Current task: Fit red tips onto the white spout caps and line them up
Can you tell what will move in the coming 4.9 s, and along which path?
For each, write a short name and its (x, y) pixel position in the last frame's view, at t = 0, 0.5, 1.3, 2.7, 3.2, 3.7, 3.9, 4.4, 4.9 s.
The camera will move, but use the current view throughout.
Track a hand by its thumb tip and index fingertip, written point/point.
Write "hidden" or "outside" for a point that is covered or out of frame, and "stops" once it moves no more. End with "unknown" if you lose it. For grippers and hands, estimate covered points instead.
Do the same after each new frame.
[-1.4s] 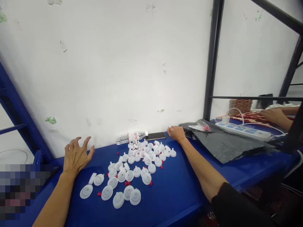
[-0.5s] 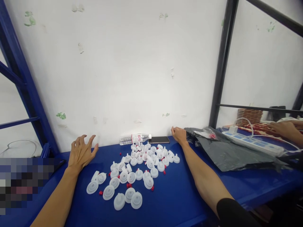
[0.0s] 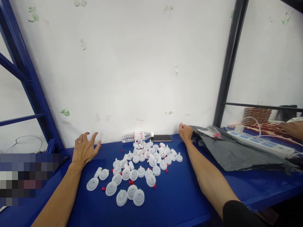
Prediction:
right hand: (178, 125)/(181, 123) (182, 118)/(181, 117) (190, 124)/(186, 123) (184, 121)/(181, 125) (183, 120)/(181, 125) (183, 120)/(180, 125) (183, 120)/(180, 125) (183, 118)/(182, 126) (180, 121)/(184, 127)

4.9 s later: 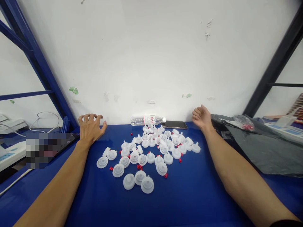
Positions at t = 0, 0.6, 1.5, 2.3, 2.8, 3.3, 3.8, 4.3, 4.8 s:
white spout cap: (129, 182) (129, 182) (129, 182) (129, 182) (129, 182) (129, 182) (129, 182) (129, 181) (160, 215)
small red tip: (166, 175) (166, 175) (166, 175) (166, 175) (166, 175) (166, 175) (165, 175) (166, 174) (172, 164)
left hand: (106, 123)/(102, 118) (105, 123)/(100, 119) (106, 126)/(102, 121) (105, 132)/(103, 129) unknown
right hand: (200, 106)/(204, 114) (197, 109)/(203, 114) (191, 108)/(187, 109) (188, 110)/(185, 110) (202, 64)/(216, 75) unknown

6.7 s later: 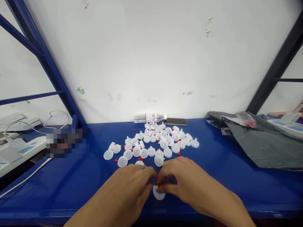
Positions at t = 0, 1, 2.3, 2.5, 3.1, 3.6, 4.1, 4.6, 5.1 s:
white spout cap: (159, 192) (92, 174) (85, 173) stops
white spout cap: (159, 161) (159, 160) (135, 179) (135, 193) (136, 179) (139, 179) (143, 174) (144, 177) (140, 185)
small red tip: (159, 185) (88, 168) (82, 168) stops
small red tip: hidden hidden (155, 169) (151, 168) (155, 168) (155, 166) (150, 165) (146, 169) (139, 179)
left hand: (148, 183)/(154, 189) (86, 171)/(89, 176) (140, 185)/(143, 175) (138, 202)/(143, 186) (141, 185)/(142, 177) (142, 189)/(146, 175) (148, 183)/(151, 168) (147, 186)/(151, 174) (132, 188)/(140, 180)
right hand: (159, 189)/(156, 191) (162, 159)/(160, 156) (157, 167)/(155, 162) (154, 168)/(150, 168) (158, 167)/(157, 167) (158, 167)/(155, 171) (152, 167)/(144, 170) (151, 171)/(145, 176) (141, 178)/(136, 179)

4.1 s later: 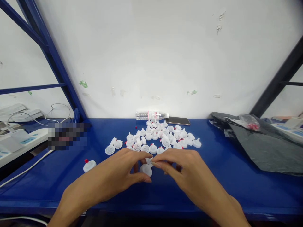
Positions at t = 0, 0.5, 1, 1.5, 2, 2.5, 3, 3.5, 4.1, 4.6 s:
white spout cap: (146, 170) (147, 173) (143, 181) (140, 182) (95, 170) stops
white spout cap: (150, 160) (150, 160) (150, 160) (150, 160) (149, 162) (149, 177) (154, 180) (152, 172) (154, 171) (154, 162)
small red tip: (153, 161) (149, 166) (141, 175) hidden hidden hidden (92, 165) stops
small red tip: (182, 151) (182, 151) (182, 151) (182, 151) (182, 151) (182, 151) (181, 152) (181, 153) (182, 153) (165, 146)
left hand: (150, 179)/(154, 165) (149, 182)/(154, 170) (134, 184)/(142, 176) (140, 173)/(143, 180) (98, 163)/(94, 169) (117, 158)/(111, 159) (158, 193)/(158, 176) (147, 178)/(158, 172) (151, 178)/(161, 169) (152, 168)/(158, 139)
right hand: (155, 164)/(147, 167) (153, 167)/(147, 173) (144, 174)/(138, 175) (154, 164)/(153, 161) (154, 160)/(154, 163) (160, 165)/(159, 171) (178, 153)/(175, 156) (184, 153)/(182, 153) (188, 152)/(182, 152) (168, 146)/(160, 145)

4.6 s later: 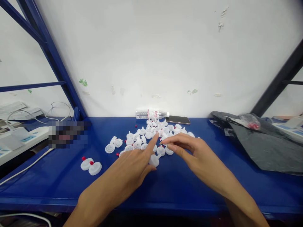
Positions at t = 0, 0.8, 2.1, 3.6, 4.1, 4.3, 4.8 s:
white spout cap: (154, 161) (163, 151) (165, 149) (171, 147) (158, 155) (167, 168) (104, 175)
small red tip: (165, 145) (166, 140) (171, 137) (175, 136) (161, 148) (170, 162) (125, 160)
left hand: (152, 166)/(158, 137) (168, 159)/(163, 118) (169, 157)/(169, 122) (175, 155)/(179, 133) (164, 163)/(172, 146) (167, 175)/(180, 159) (106, 181)/(108, 167)
right hand: (168, 145)/(160, 143) (168, 139)/(165, 138) (172, 135)/(165, 132) (176, 136)/(178, 134) (175, 135)/(173, 131) (175, 134)/(173, 132) (174, 135)/(172, 136)

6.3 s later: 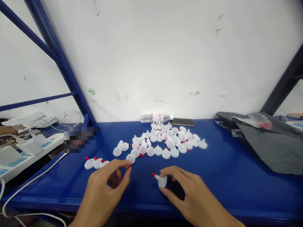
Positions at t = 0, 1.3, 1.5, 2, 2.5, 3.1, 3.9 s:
white spout cap: (162, 181) (160, 189) (160, 190) (158, 189) (120, 165) (113, 169) (113, 169)
white spout cap: (131, 159) (131, 159) (131, 159) (131, 159) (131, 159) (131, 159) (136, 173)
small red tip: (153, 175) (160, 178) (161, 179) (156, 179) hidden hidden (110, 164)
left hand: (131, 167)/(132, 164) (157, 180)/(165, 177) (157, 181)/(166, 178) (155, 183)/(158, 185) (117, 166)/(121, 163) (123, 161)/(121, 151) (139, 175)/(142, 166)
right hand: (166, 187)/(160, 179) (163, 194)/(160, 188) (164, 196)/(162, 190) (163, 199)/(164, 194) (165, 192)/(164, 192) (165, 191)/(160, 192) (156, 167)/(148, 159)

